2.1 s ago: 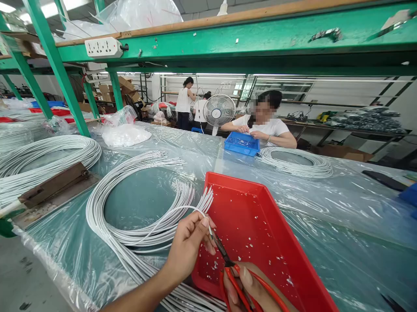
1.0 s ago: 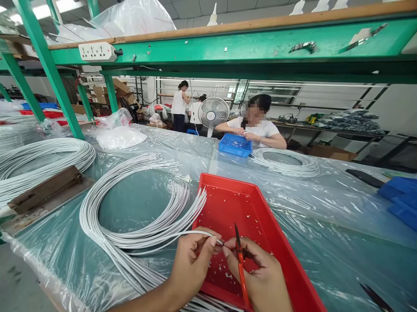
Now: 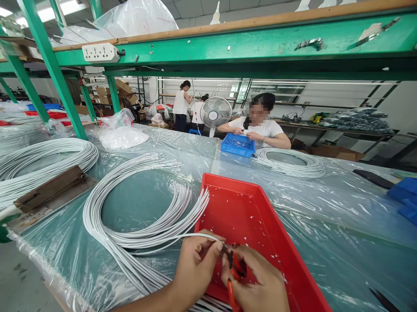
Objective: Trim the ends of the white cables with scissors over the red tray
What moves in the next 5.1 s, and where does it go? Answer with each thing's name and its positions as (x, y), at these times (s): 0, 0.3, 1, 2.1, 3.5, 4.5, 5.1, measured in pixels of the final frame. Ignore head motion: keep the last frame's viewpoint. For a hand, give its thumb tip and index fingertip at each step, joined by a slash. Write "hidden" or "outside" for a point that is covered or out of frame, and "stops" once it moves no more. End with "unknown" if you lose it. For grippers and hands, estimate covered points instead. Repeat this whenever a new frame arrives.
red-handled scissors: (233, 273) (254, 278) (262, 263) (253, 269) (246, 272) (249, 251) (240, 250)
white cable: (184, 236) (187, 230) (197, 240) (177, 253) (176, 256) (221, 251) (211, 236)
left hand: (224, 241)/(232, 252) (223, 234)/(229, 240) (234, 250)/(246, 257) (228, 248)/(237, 247) (224, 254)/(234, 253) (233, 249)/(242, 258) (221, 233)/(223, 241)
right hand: (231, 265)/(227, 264) (239, 255)/(239, 260) (235, 248)/(234, 238) (233, 249)/(233, 254) (240, 259)/(237, 266) (232, 236)/(232, 252) (232, 243)/(242, 250)

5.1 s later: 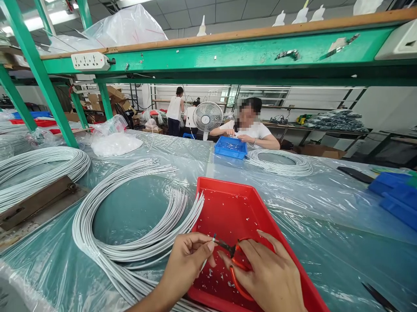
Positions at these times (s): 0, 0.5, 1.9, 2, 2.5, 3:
red-handled scissors: (237, 256) (236, 256) (250, 265) (251, 265) (252, 260) (255, 260)
white cable: (207, 244) (207, 245) (168, 270) (169, 270) (168, 261) (191, 242)
left hand: (217, 240)/(220, 248) (218, 243)/(226, 253) (222, 263)/(231, 263) (221, 264)/(230, 261) (218, 258)/(227, 250) (221, 246)/(234, 250)
right hand: (229, 250)/(239, 255) (231, 250)/(240, 256) (226, 256)/(234, 267) (226, 254)/(234, 268) (233, 244)/(245, 270) (233, 244)/(246, 273)

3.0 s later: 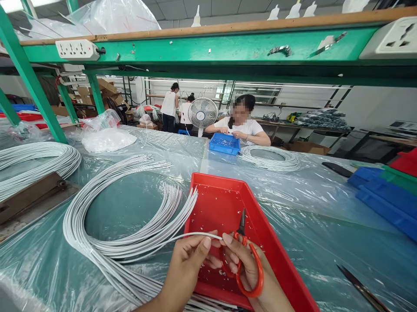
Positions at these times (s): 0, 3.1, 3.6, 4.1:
red-handled scissors: (244, 250) hidden hidden (236, 266)
white cable: (184, 235) (169, 215) (170, 219) (177, 228)
left hand: (212, 238)/(225, 241) (193, 220)/(203, 228) (192, 221)/(201, 229) (203, 230)/(212, 242)

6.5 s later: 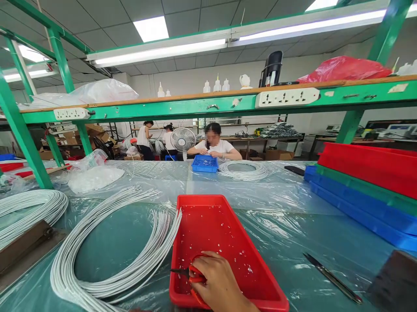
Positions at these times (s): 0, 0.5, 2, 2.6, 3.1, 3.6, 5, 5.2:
red-handled scissors: (192, 275) (197, 271) (201, 245) (200, 257) (208, 263) (208, 259) (204, 264) (210, 261)
white cable: hidden hidden (185, 246) (178, 239) (176, 240) (173, 238) (165, 232) (170, 240)
right hand: (200, 278)/(197, 280) (194, 269)/(203, 281) (192, 232)/(191, 239) (203, 251)/(196, 258) (199, 252)/(197, 255) (193, 252)/(195, 257) (189, 262)/(195, 281) (193, 259)/(193, 254)

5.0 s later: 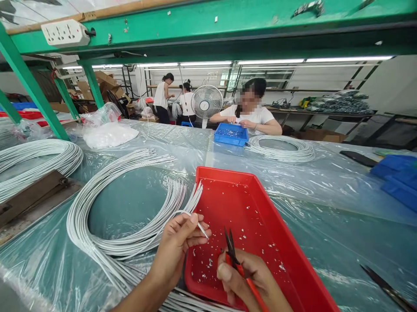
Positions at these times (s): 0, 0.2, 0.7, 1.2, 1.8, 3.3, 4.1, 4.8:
red-handled scissors: (240, 269) (249, 266) (258, 258) (240, 252) (240, 256) (240, 251) stops
white cable: (182, 211) (189, 222) (224, 250) (212, 231) (213, 239) stops
left hand: (198, 215)/(202, 219) (210, 225)/(214, 230) (228, 254)/(240, 249) (216, 235)/(221, 233) (219, 241)/(225, 247) (216, 247)/(227, 246) (216, 245)/(221, 252) (216, 245)/(226, 254)
right hand: (218, 263)/(221, 283) (220, 255)/(220, 247) (228, 246)/(231, 255) (220, 251)/(250, 260) (220, 254)/(255, 265) (220, 253)/(247, 258) (218, 249)/(244, 258) (224, 246)/(249, 258)

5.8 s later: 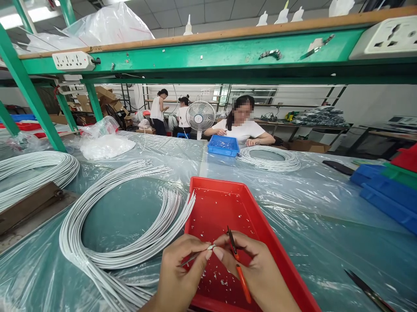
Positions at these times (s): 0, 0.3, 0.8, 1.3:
red-handled scissors: (237, 260) (237, 269) (235, 274) (233, 268)

